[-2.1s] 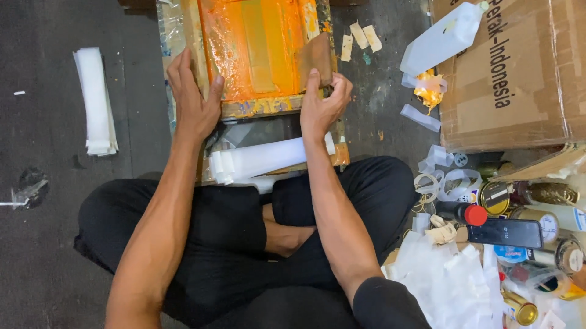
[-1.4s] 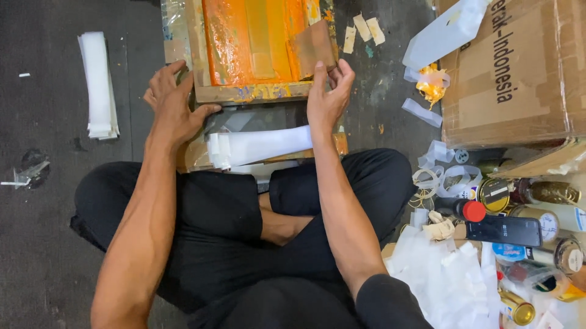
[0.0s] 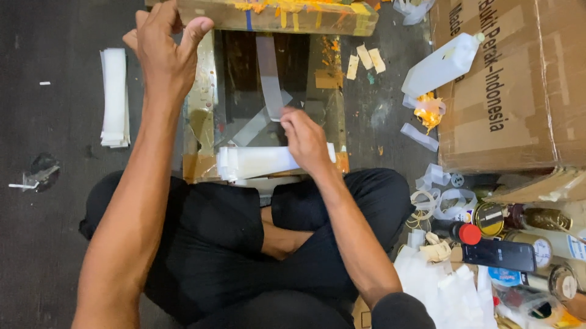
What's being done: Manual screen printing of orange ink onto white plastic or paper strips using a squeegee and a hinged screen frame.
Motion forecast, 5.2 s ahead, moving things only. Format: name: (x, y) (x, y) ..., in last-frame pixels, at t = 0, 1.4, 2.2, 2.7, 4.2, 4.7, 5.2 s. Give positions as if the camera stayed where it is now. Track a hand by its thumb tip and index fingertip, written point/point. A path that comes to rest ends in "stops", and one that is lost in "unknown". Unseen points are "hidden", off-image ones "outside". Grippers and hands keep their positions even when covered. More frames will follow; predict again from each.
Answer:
wooden screen frame with orange ink: (279, 13) (275, 88) stops
translucent white strip: (269, 77) (87, 38) (156, 91) (161, 98) hidden hidden hidden
left hand: (218, 22)/(195, 21) (92, 82)/(115, 92) (133, 118)/(133, 114) (153, 120)/(151, 109) (251, 160)/(261, 135) (259, 164)/(260, 131) (259, 150)/(256, 136)
right hand: (284, 125)/(283, 124) (112, 36)/(103, 28) (162, 91)/(162, 94) (166, 100)/(170, 98) (285, 161)/(286, 135) (286, 157)/(284, 130) (285, 156)/(285, 133)

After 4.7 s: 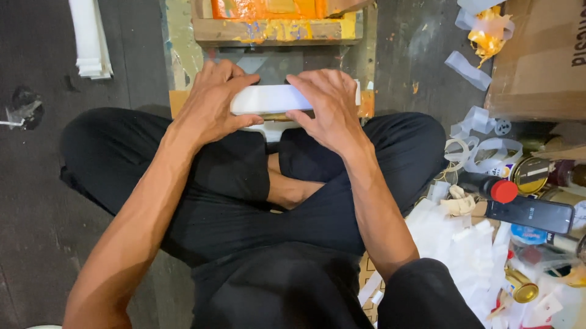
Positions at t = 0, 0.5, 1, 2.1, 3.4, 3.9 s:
wooden screen frame with orange ink: (275, 15) (275, 15) (275, 15) outside outside outside
translucent white strip: hidden (284, 96) (283, 90) (311, 68) outside outside
left hand: (257, 122)/(257, 78) (256, 105)/(252, 87) (250, 80)/(250, 74) (216, 51)/(200, 25) outside outside
right hand: (291, 115)/(289, 79) (289, 114)/(289, 82) (290, 112)/(292, 74) (326, 99)/(317, 75) (283, 50)/(279, 31) (277, 49)/(279, 31)

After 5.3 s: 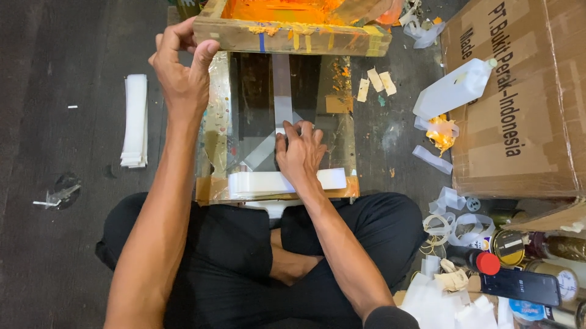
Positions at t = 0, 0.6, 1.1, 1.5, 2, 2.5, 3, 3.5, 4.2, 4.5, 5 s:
wooden screen frame with orange ink: (293, 18) (292, 19) (293, 31) (288, 69) (284, 73) (284, 79) (288, 83) (286, 85) (285, 81) (287, 85) (285, 90)
brown wooden squeegee: (363, 10) (363, 10) (363, 10) (363, 10) (363, 10) (333, 106) (294, 53) (283, 73) (295, 88) (292, 55) (289, 109)
left hand: (223, 43)/(204, 21) (221, 41)/(203, 22) (227, 56)/(207, 33) (240, 124)/(222, 96) (241, 145)/(230, 118) (248, 90)/(223, 86) (248, 71)/(233, 68) (242, 75)/(229, 66) (238, 85)/(230, 71) (241, 81)/(233, 73) (237, 76)/(230, 65)
right hand: (281, 136)/(285, 124) (279, 138)/(286, 125) (283, 142)/(287, 132) (300, 144)/(299, 161) (297, 141)/(298, 163) (327, 118)/(350, 110) (295, 70)/(293, 59) (289, 95)/(285, 84) (301, 109)/(298, 95) (293, 75)/(291, 61) (297, 130)/(292, 115)

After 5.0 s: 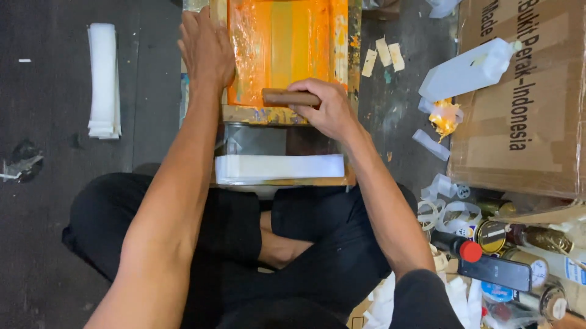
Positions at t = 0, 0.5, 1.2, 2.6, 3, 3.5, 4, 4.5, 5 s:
wooden screen frame with orange ink: (280, 50) (279, 38) (279, 54) (281, 52) (279, 34) (279, 38) (280, 45) (283, 52) (280, 52)
brown wooden squeegee: (291, 98) (300, 54) (288, 87) (287, 92) (298, 72) (290, 14) (293, 82) (294, 8) (285, 75)
left hand: (219, 27)/(210, 10) (219, 41)/(211, 18) (218, 30)/(209, 11) (215, 25)/outside (219, 31)/(209, 12) (216, 29)/(210, 17) (218, 22)/outside (224, 46)/(212, 26) (215, 22)/(208, 1)
right hand: (294, 108)/(289, 90) (297, 74)/(296, 52) (289, 104)/(289, 85) (290, 107)/(288, 86) (294, 91)/(292, 73) (286, 43)/(284, 26) (292, 103)/(290, 85) (291, 36)/(288, 18) (287, 87)/(281, 72)

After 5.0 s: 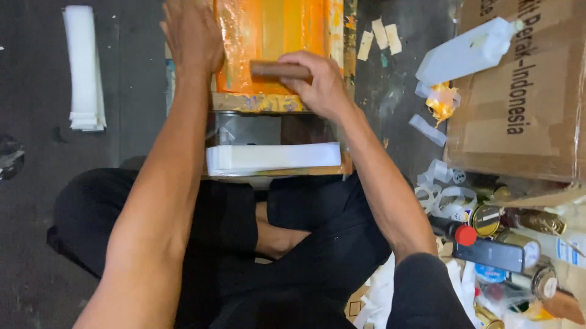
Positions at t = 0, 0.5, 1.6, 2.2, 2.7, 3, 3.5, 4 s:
wooden screen frame with orange ink: (273, 41) (272, 33) (267, 34) (273, 33) (268, 29) (268, 29) (267, 23) (267, 34)
brown wooden squeegee: (280, 71) (281, 79) (276, 79) (274, 4) (276, 77) (277, 85) outside (275, 79)
left hand: (202, 10)/outside (203, 19)/outside (195, 6)/outside (203, 23)/(197, 7) (197, 7)/outside (197, 8)/outside (193, 12)/outside (195, 10)/outside
right hand: (281, 80)/(275, 64) (285, 92)/(282, 72) (279, 89)/(273, 74) (278, 17)/outside (281, 89)/(274, 73) (282, 96)/(275, 81) (270, 9)/outside (280, 92)/(274, 75)

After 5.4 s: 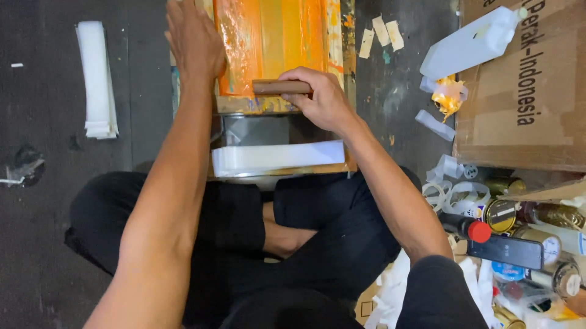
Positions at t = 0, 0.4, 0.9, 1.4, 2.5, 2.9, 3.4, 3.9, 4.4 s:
wooden screen frame with orange ink: (273, 42) (273, 31) (274, 37) (272, 44) (270, 46) (265, 44) (269, 39) (267, 47) (268, 28)
brown wooden squeegee: (282, 88) (282, 83) (278, 16) (283, 86) (277, 73) (276, 86) (273, 6) (278, 82) (283, 58)
left hand: (201, 14)/outside (202, 16)/outside (206, 28)/(204, 19) (203, 23)/outside (200, 26)/(191, 6) (194, 17)/outside (201, 33)/(196, 18) (197, 23)/outside (203, 27)/(193, 6)
right hand: (286, 97)/(280, 83) (288, 93)/(282, 76) (282, 26)/(276, 11) (287, 95)/(280, 81) (283, 83)/(276, 68) (283, 96)/(275, 81) (277, 20)/(272, 0) (283, 90)/(276, 75) (286, 69)/(283, 53)

